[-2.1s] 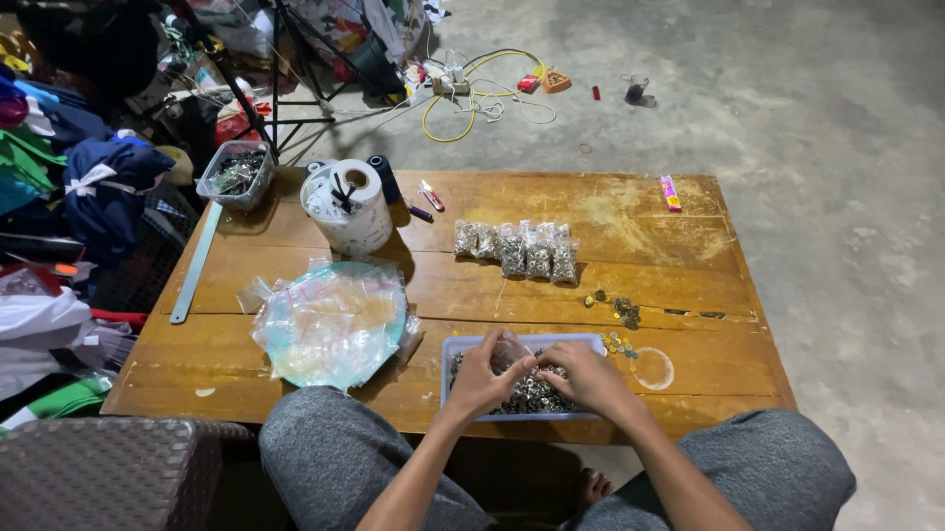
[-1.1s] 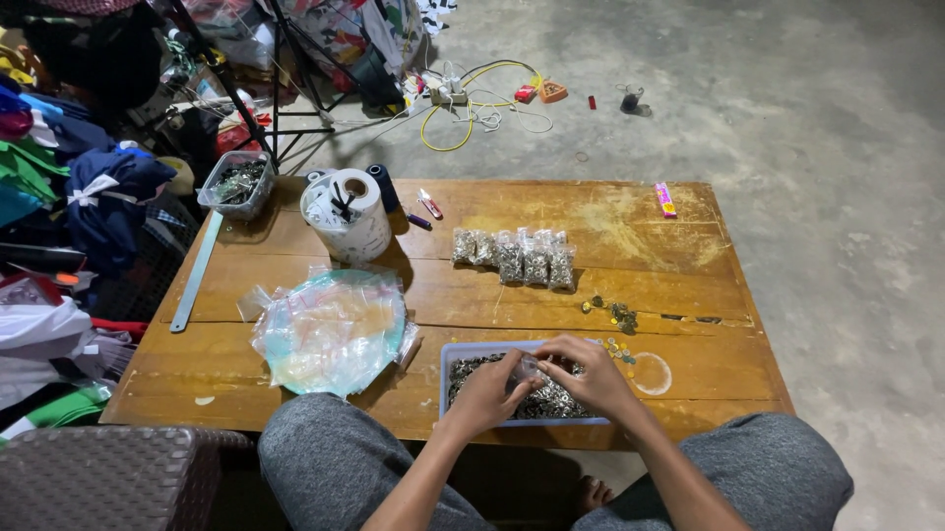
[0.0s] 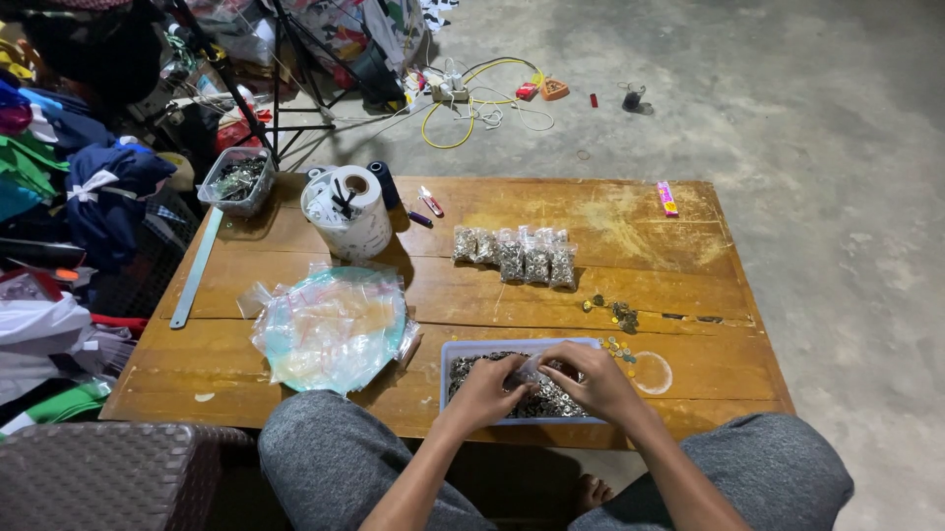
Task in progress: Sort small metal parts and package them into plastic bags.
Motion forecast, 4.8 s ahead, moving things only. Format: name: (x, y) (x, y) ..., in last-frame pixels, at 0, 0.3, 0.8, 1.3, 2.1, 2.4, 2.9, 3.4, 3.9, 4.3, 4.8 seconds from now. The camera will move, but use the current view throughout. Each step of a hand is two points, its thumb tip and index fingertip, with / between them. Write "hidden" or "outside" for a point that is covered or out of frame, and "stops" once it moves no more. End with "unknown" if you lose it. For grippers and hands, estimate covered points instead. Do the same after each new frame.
left hand: (533, 391)/(534, 371) (527, 390)/(528, 373) (537, 391)/(537, 357) (536, 370)/(527, 358) (534, 365)/(524, 366) (540, 381)/(528, 378) (538, 386)/(532, 372) (532, 386)/(533, 358) (531, 376)/(520, 358) (529, 370)/(519, 363) (532, 383)/(526, 365)
right hand: (546, 373)/(535, 362) (549, 370)/(538, 360) (540, 373)/(531, 365) (551, 349)/(548, 341) (543, 373)/(530, 365) (544, 364)/(535, 354) (549, 379)/(540, 368) (553, 399)/(550, 391) (548, 382)/(544, 379) (548, 370)/(535, 361) (539, 372)/(527, 360)

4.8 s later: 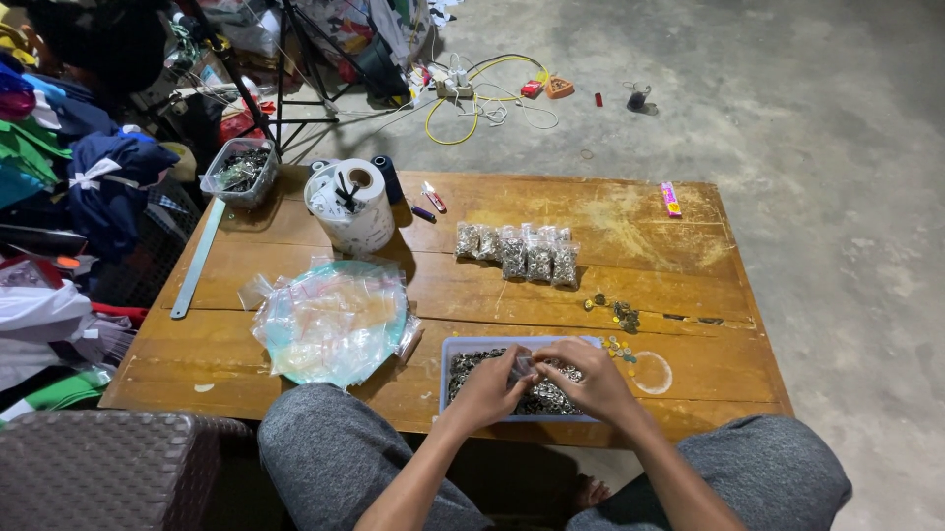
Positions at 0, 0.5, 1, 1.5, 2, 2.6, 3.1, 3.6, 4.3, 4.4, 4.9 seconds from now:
right hand: (543, 369)/(531, 357) (548, 372)/(537, 362) (558, 351)/(550, 337) (548, 392)/(535, 376) (555, 351)/(548, 342) (546, 366)/(536, 357) (538, 374)/(531, 365) (547, 365)/(537, 350) (549, 366)/(538, 354) stops

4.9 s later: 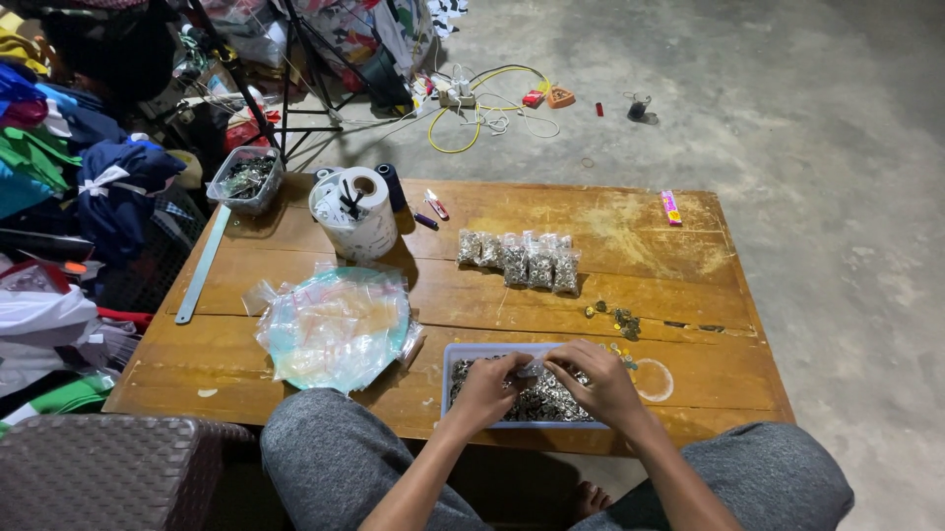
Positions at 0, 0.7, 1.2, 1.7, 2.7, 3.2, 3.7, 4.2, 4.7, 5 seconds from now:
small clear plastic bag: (527, 372) (534, 370) (533, 373) (530, 371) (530, 376) (529, 369) (520, 363) (508, 357) (516, 363) (516, 362)
left hand: (530, 381)/(534, 362) (534, 385)/(536, 372) (536, 386)/(543, 369) (534, 384)/(534, 373) (548, 395)/(548, 366) (543, 383)/(539, 352) (546, 364)/(531, 352) (535, 358)/(526, 352) (544, 366)/(530, 358) (545, 365)/(530, 358)
right hand: (551, 366)/(545, 360) (557, 358)/(553, 358) (552, 362)/(551, 362) (552, 368)/(550, 365) (542, 384)/(537, 371) (532, 372)/(533, 347) (555, 362)/(550, 344) (542, 398)/(536, 384) (541, 401)/(548, 392) (534, 402)/(548, 397)

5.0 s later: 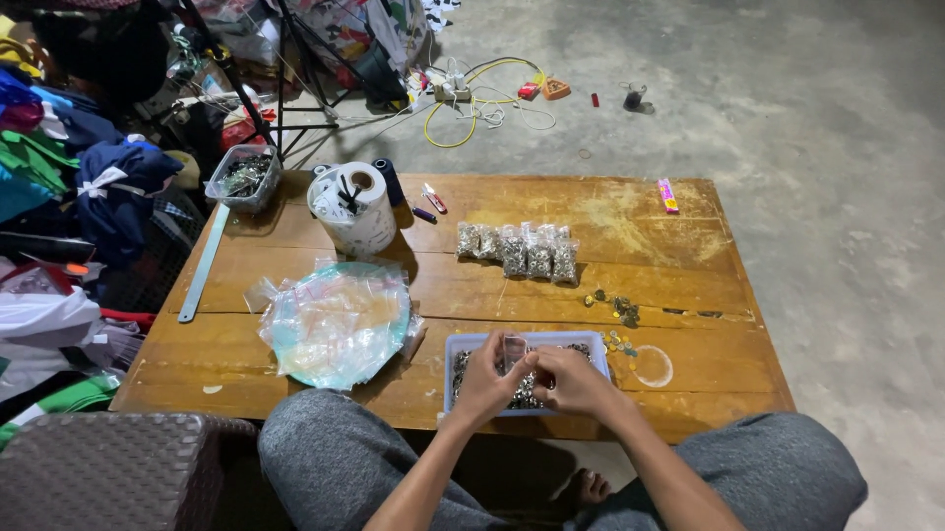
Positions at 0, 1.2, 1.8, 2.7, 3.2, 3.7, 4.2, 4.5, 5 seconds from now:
small clear plastic bag: (512, 353) (510, 353) (517, 363) (526, 368) (529, 367) (518, 369) (527, 364) (536, 367) (530, 353)
left hand: (540, 355)/(526, 349) (536, 358)/(519, 352) (538, 369)/(530, 354) (528, 372)/(539, 352) (541, 381)/(533, 358) (535, 381)/(524, 371) (548, 387)/(540, 353) (549, 397)/(546, 365) (541, 372)/(535, 352)
right hand: (531, 393)/(544, 387) (545, 379)/(537, 369) (543, 368)/(537, 353) (541, 362)/(543, 351) (543, 366)/(535, 352) (524, 382)/(520, 374) (539, 374)/(537, 362) (553, 361)/(546, 348) (540, 382)/(543, 367)

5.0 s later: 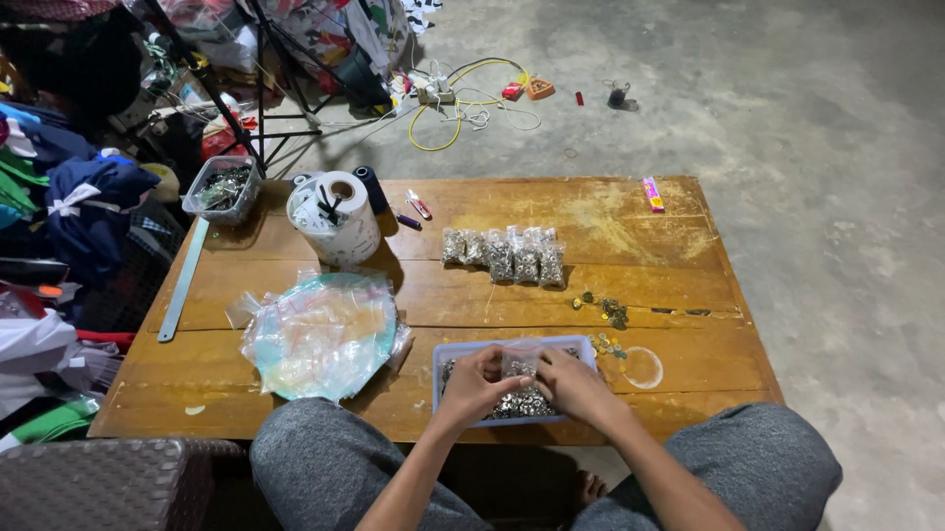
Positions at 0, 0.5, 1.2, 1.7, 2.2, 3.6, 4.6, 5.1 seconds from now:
small clear plastic bag: (518, 361) (500, 350) (515, 366) (495, 352) (495, 351) (503, 329) (530, 335) (519, 336)
left hand: (530, 381)/(524, 360) (524, 361)/(515, 339) (532, 378)/(521, 365) (523, 353)/(513, 352) (521, 351)/(507, 354) (530, 341)/(517, 315) (547, 349)/(535, 333) (544, 331)/(528, 346)
right hand: (530, 390)/(533, 374) (540, 379)/(537, 366) (540, 358)/(528, 349) (532, 386)/(527, 370) (536, 357)/(529, 347) (537, 366)/(530, 357) (543, 321)/(531, 305) (535, 366)/(525, 367)

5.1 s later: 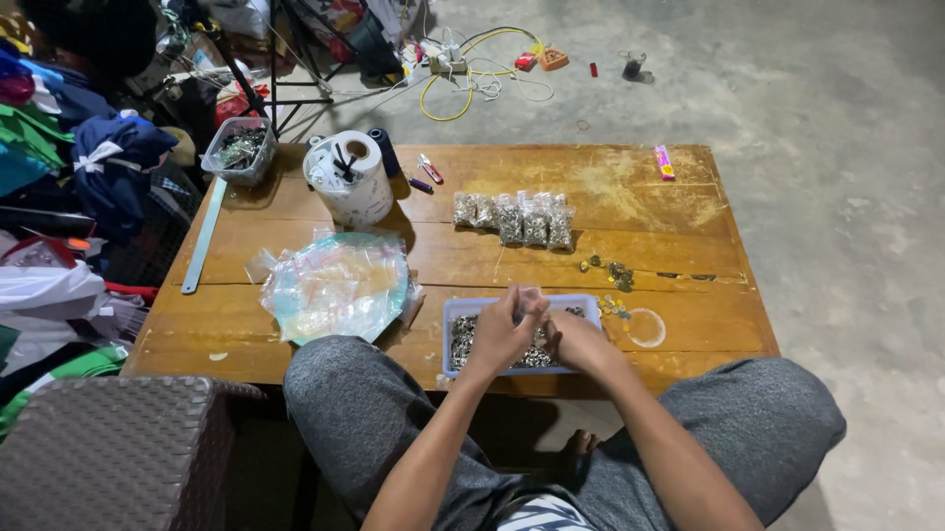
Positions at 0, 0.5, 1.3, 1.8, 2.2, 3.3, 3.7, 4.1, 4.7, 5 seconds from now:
small clear plastic bag: (526, 305) (517, 302) (520, 332) (523, 338) (520, 338) (514, 335) (519, 334) (521, 346) (515, 337) (512, 328)
left hand: (551, 301)/(534, 316) (544, 323)/(530, 293) (536, 350)/(531, 319) (532, 355)/(532, 328) (535, 351)/(526, 333) (520, 348)/(524, 319) (530, 351)/(527, 330) (538, 355)/(532, 335) (532, 344)/(522, 328) (529, 344)/(520, 314)
right hand: (540, 335)/(531, 337) (540, 351)/(539, 339) (549, 334)/(540, 325) (548, 330)/(542, 321) (550, 326)/(548, 315) (539, 357)/(535, 347) (546, 334)/(541, 331) (545, 334)/(539, 331) (553, 319)/(551, 315) (539, 362)/(537, 350)

